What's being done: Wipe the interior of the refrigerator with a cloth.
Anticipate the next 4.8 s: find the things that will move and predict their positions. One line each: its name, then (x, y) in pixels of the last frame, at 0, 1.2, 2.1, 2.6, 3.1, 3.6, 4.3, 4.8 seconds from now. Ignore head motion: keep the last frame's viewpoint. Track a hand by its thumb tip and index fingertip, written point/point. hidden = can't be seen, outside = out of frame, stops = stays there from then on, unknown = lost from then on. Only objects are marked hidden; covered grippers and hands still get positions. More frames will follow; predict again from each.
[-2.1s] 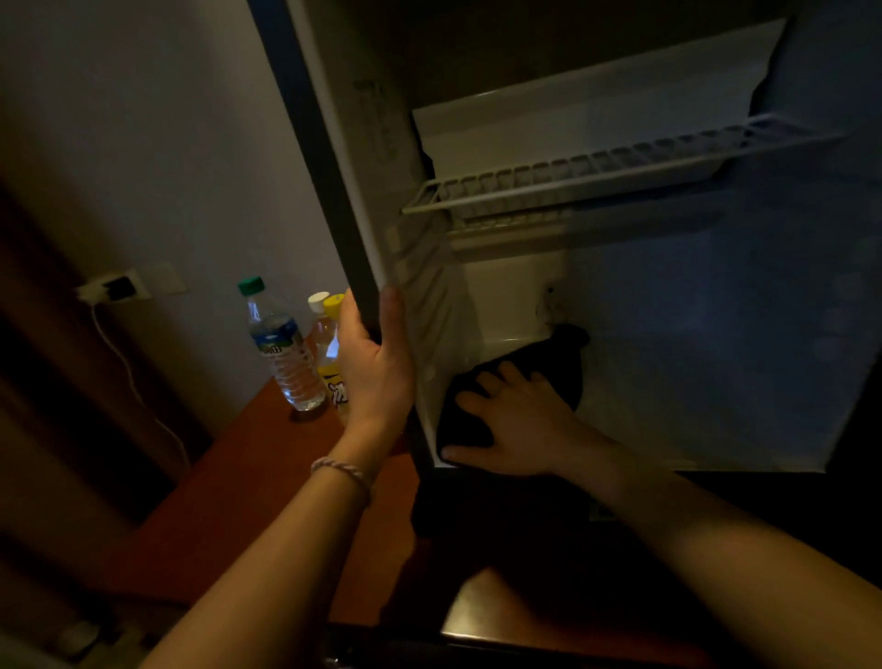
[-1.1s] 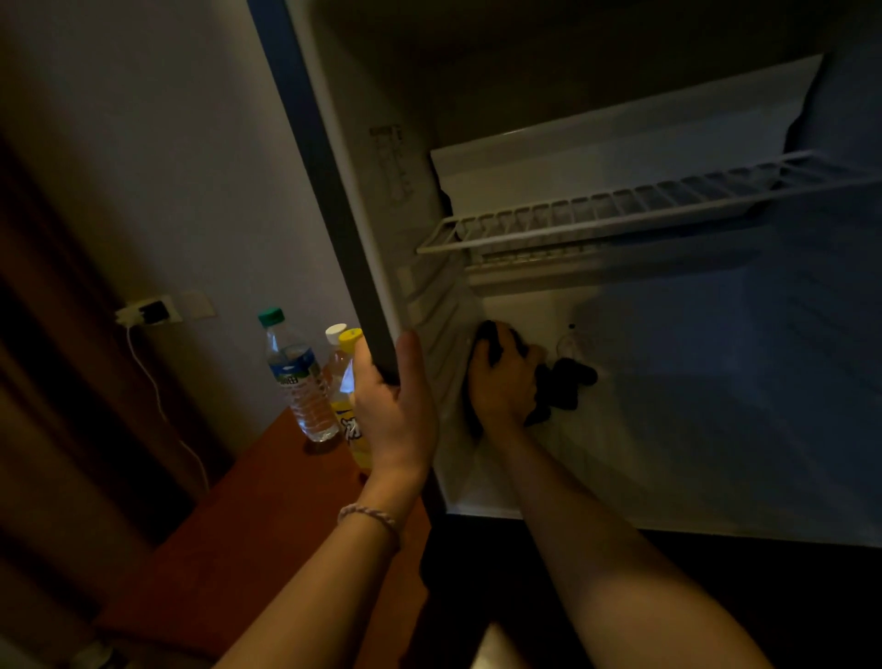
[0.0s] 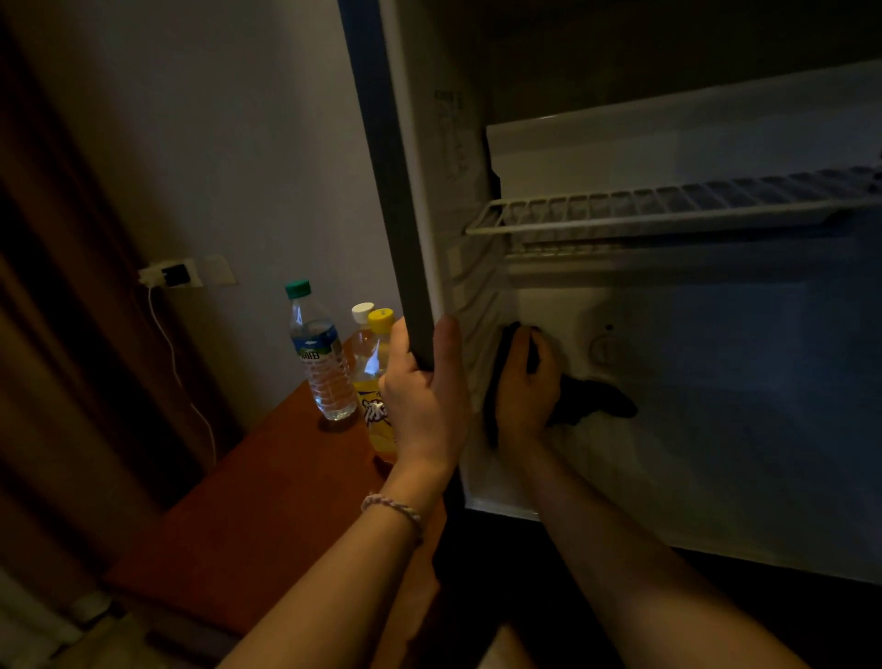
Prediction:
black cleaning cloth: (535, 383) (532, 386) (525, 385) (531, 389) (505, 436) (526, 392) (524, 400) (515, 409)
right hand: (525, 333)/(519, 327) (508, 340)/(508, 332) (528, 321)/(526, 326) (511, 338)/(512, 348) (484, 381)/(484, 384) (507, 341)/(506, 354) (502, 351)/(504, 365) (494, 364)/(495, 366)

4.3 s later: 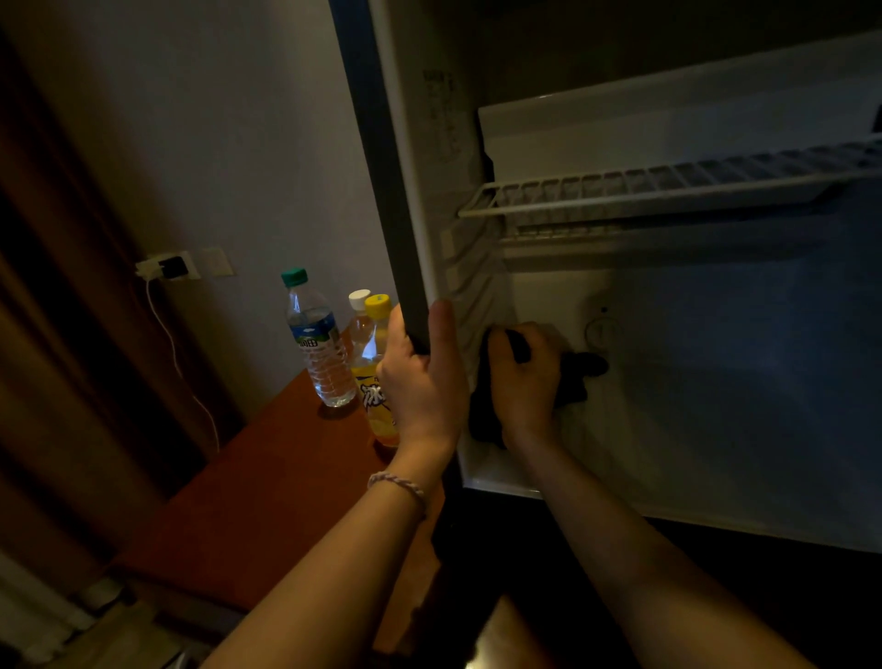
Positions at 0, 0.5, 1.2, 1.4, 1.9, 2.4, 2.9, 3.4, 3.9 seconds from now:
black cleaning cloth: (518, 381) (509, 389) (523, 343) (522, 342) (505, 374) (499, 374) (517, 338) (495, 385) (513, 338)
right hand: (497, 333)/(498, 347) (488, 346)/(489, 348) (513, 292)/(511, 300) (505, 287)/(501, 299) (495, 315)/(485, 333) (486, 326)/(484, 333) (504, 287)/(501, 294) (476, 335)/(479, 347) (500, 290)/(498, 300)

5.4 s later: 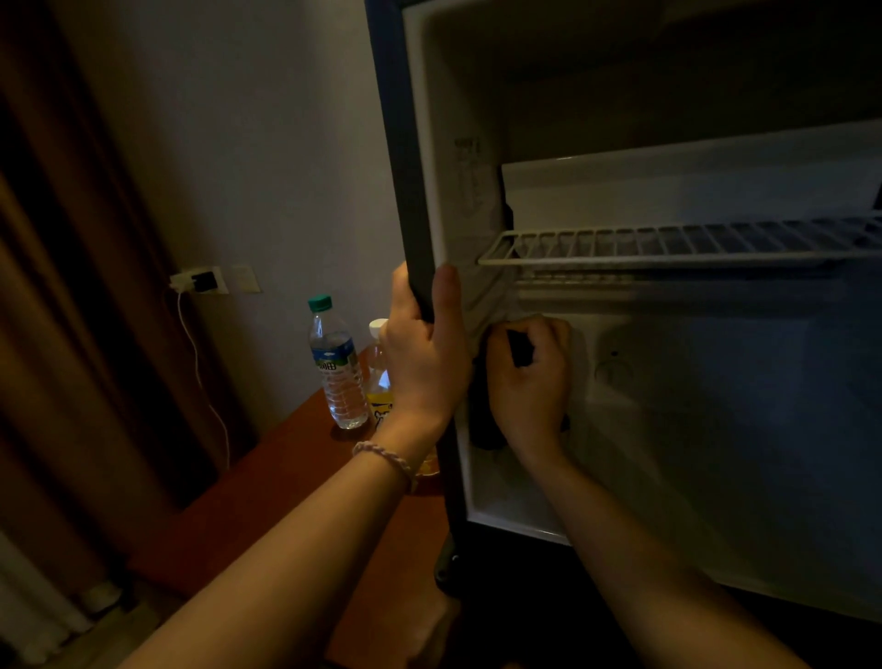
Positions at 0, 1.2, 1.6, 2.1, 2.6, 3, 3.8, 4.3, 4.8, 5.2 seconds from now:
black cleaning cloth: (504, 383) (501, 386) (518, 359) (498, 397) (513, 368) (519, 358) (516, 351) (523, 355) (515, 357) (512, 359)
right hand: (499, 332)/(498, 342) (498, 339)/(493, 326) (518, 306)/(514, 301) (494, 349)/(488, 355) (508, 312)/(503, 307) (540, 301)/(534, 295) (510, 305)/(513, 284) (511, 288)/(509, 281) (515, 300)/(541, 273) (497, 325)/(518, 286)

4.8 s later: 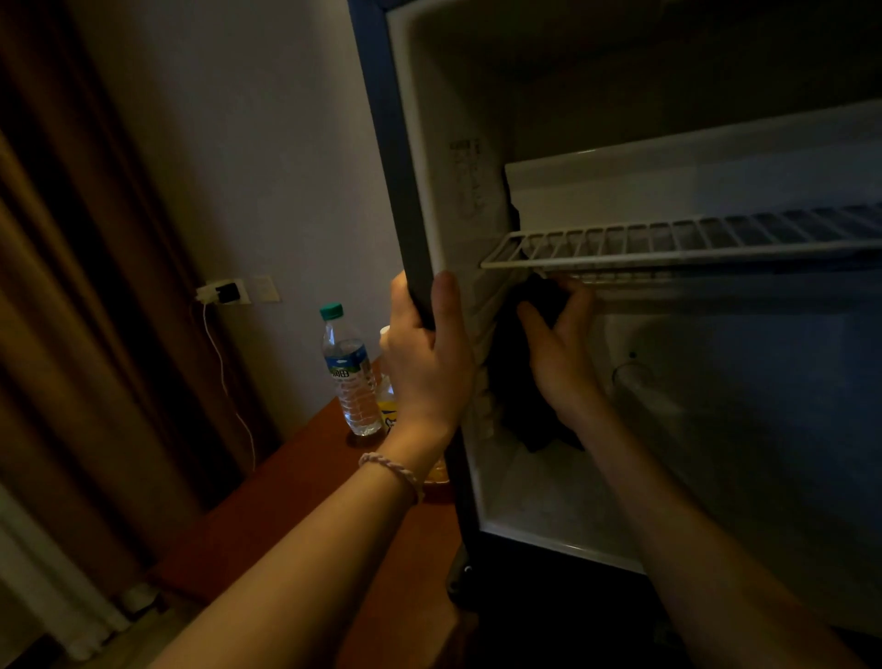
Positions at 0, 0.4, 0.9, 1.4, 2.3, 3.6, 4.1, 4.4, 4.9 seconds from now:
black cleaning cloth: (525, 361) (522, 363) (533, 362) (508, 387) (527, 359) (506, 373) (527, 364) (526, 351) (519, 360)
right hand: (523, 303)/(550, 273) (505, 329)/(526, 287) (516, 290)/(526, 277) (491, 325)/(506, 305) (523, 286)/(529, 267) (502, 314)/(502, 305) (544, 280)/(551, 271) (522, 269)/(533, 259) (508, 268)/(519, 252)

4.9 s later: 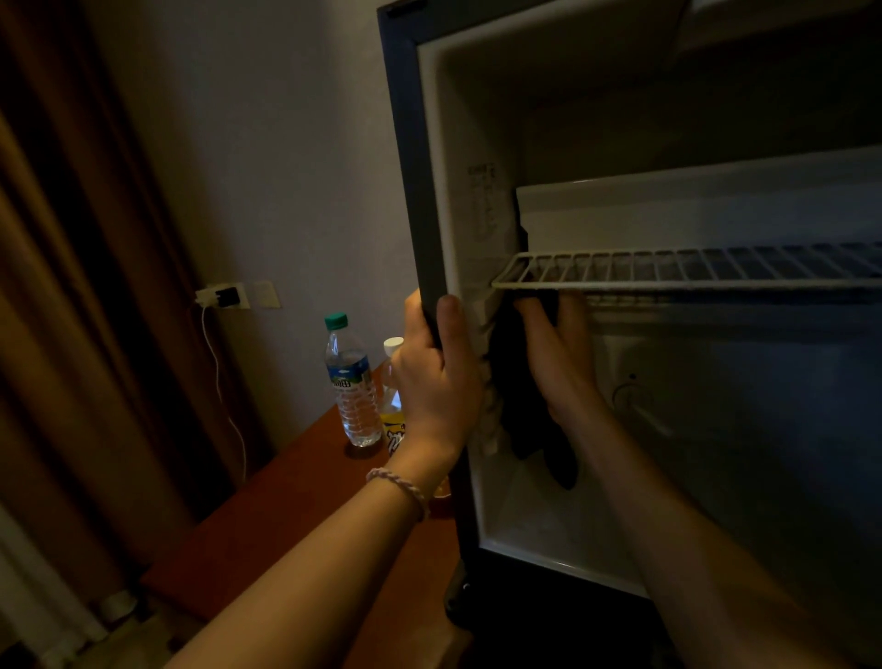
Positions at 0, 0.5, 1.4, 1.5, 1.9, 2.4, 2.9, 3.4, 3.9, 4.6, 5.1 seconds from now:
black cleaning cloth: (524, 378) (520, 382) (518, 388) (517, 387) (519, 385) (505, 383) (511, 385) (514, 379) (509, 383) (507, 386) (512, 362)
right hand: (516, 288)/(526, 272) (505, 305)/(516, 289) (500, 316)/(514, 287) (498, 313)/(512, 287) (506, 283)/(536, 268) (524, 304)/(528, 279) (530, 293)/(543, 271) (527, 292)/(536, 266) (526, 293)/(528, 275) (515, 301)/(509, 288) (504, 341)/(517, 310)

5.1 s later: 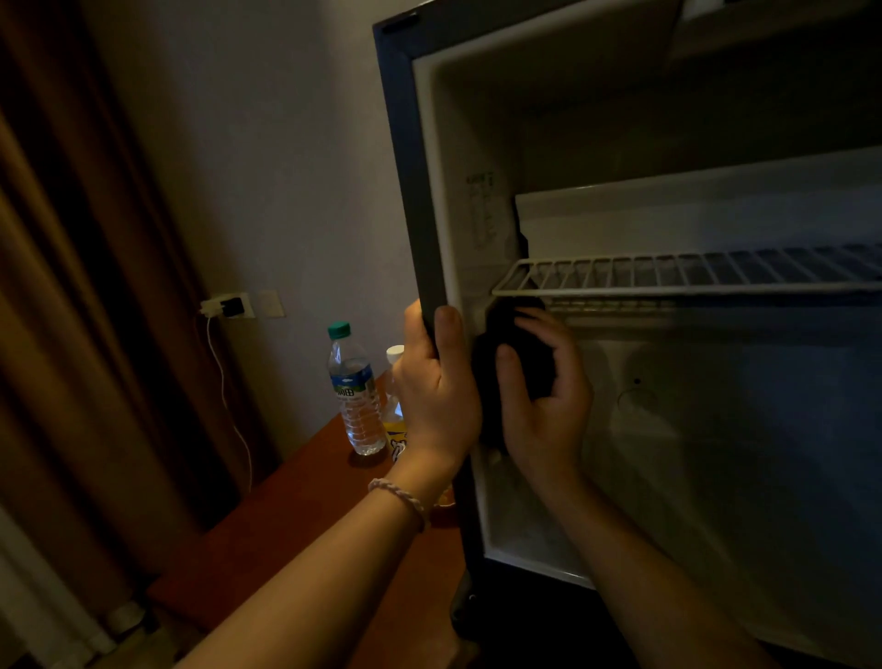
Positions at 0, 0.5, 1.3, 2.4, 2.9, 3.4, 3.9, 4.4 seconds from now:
black cleaning cloth: (514, 370) (512, 361) (532, 417) (462, 350) (470, 375) (495, 509) (470, 326) (487, 482)
left hand: (448, 309)/(455, 309) (441, 308)/(454, 313) (438, 309)/(451, 311) (418, 195)/(447, 188) (420, 196)/(457, 198) (415, 206)/(457, 205) (419, 200)/(451, 193) (417, 199)/(453, 201)
right hand: (506, 348)/(518, 317) (513, 332)/(511, 309) (544, 379)/(541, 361) (412, 331)/(459, 279) (449, 352)/(471, 306) (476, 489)/(492, 450) (450, 308)/(477, 266) (472, 456)/(490, 425)

